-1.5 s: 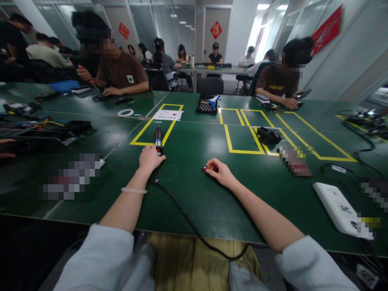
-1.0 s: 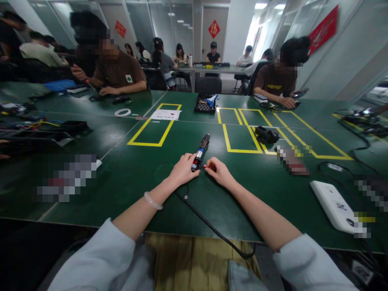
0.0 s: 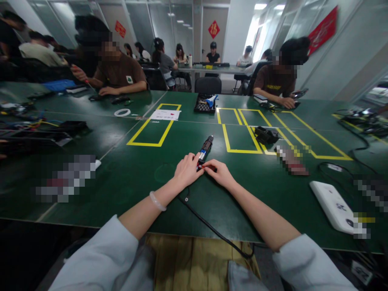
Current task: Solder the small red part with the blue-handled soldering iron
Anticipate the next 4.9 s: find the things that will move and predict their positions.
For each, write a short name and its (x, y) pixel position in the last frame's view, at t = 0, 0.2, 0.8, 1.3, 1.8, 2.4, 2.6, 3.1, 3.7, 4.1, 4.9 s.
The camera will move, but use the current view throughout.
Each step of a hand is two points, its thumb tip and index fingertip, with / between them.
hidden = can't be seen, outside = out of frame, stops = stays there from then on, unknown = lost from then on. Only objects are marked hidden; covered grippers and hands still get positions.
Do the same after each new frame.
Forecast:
blue-handled soldering iron: (203, 154) (200, 153) (145, 140) (132, 140) (131, 142) (131, 142) (131, 142) (131, 142) (132, 141) (134, 141) (195, 151)
left hand: (203, 169)/(201, 155) (199, 167)/(197, 152) (147, 151)/(140, 144) (135, 152)/(130, 149) (158, 147)/(157, 145) (203, 166)/(205, 163) (203, 164)/(203, 167) (205, 170)/(204, 166) (144, 151)/(131, 145) (145, 155)/(134, 148) (193, 169)/(193, 153)

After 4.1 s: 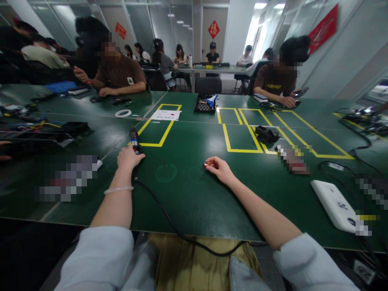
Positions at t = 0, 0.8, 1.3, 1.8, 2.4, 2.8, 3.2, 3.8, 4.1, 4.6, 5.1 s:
blue-handled soldering iron: (135, 141) (195, 151) (203, 155) (204, 153) (183, 147) (145, 139) (132, 140) stops
left hand: (145, 155)/(135, 148) (193, 168)/(194, 152) (200, 174)/(203, 156) (204, 169)/(201, 154) (184, 159)/(179, 147) (149, 151)/(140, 145) (136, 150)/(130, 147) (200, 165)/(201, 163) (201, 166)/(204, 164) (204, 169)/(203, 167) (203, 172)/(203, 167)

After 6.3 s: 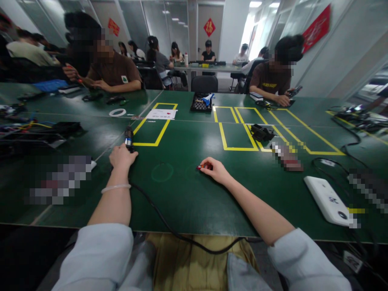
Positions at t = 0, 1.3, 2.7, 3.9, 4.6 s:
blue-handled soldering iron: (129, 141) (200, 153) (131, 141) (126, 143) (126, 143)
left hand: (139, 151)/(128, 147) (201, 170)/(199, 156) (137, 151)/(128, 147) (200, 168)/(202, 162) (201, 169)/(199, 166)

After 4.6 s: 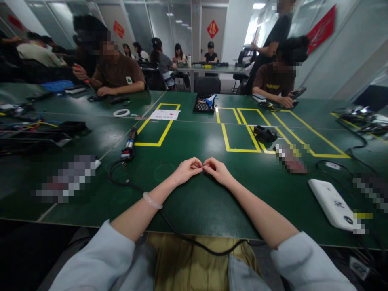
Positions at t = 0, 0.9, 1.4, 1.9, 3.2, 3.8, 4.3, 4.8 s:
blue-handled soldering iron: (130, 143) (130, 143) (132, 142) (163, 142) (203, 153) (167, 141) (136, 140) (135, 141)
left hand: (203, 170)/(202, 167) (158, 149)/(153, 141) (143, 153)/(133, 148) (168, 157)/(164, 149) (202, 168)/(200, 153) (168, 154)/(162, 144) (141, 150)/(132, 145) (161, 146)/(159, 145)

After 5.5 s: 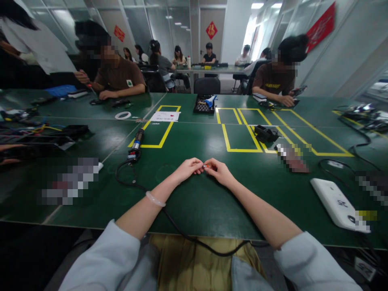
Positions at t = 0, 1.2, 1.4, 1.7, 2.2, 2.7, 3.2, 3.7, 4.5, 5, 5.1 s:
blue-handled soldering iron: (137, 144) (137, 144) (138, 143) (140, 143) (169, 144) (206, 155) (207, 154) (197, 151) (137, 143) stops
left hand: (204, 165)/(203, 166) (160, 148)/(154, 141) (144, 153)/(133, 150) (147, 156)/(138, 150) (172, 160)/(166, 152) (202, 172)/(202, 156) (205, 171)/(203, 156) (195, 165)/(193, 151) (141, 153)/(132, 148) (177, 153)/(177, 151) (191, 160)/(192, 156)

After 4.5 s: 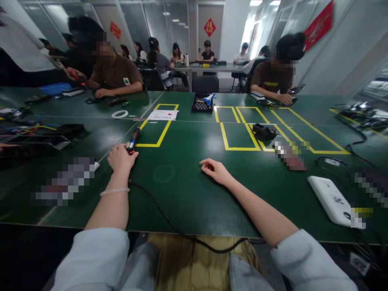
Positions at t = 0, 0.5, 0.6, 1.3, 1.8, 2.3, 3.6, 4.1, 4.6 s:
blue-handled soldering iron: (133, 142) (133, 144) (133, 144) (133, 144) (133, 144) (133, 144) (197, 152) (203, 154) (201, 151)
left hand: (138, 152)/(128, 147) (174, 152)/(174, 150) (188, 159)/(190, 155) (202, 167)/(201, 165) (202, 169)/(201, 166) (166, 149)/(164, 145) (193, 169)/(194, 155) (199, 173)/(200, 157) (197, 166)/(195, 152)

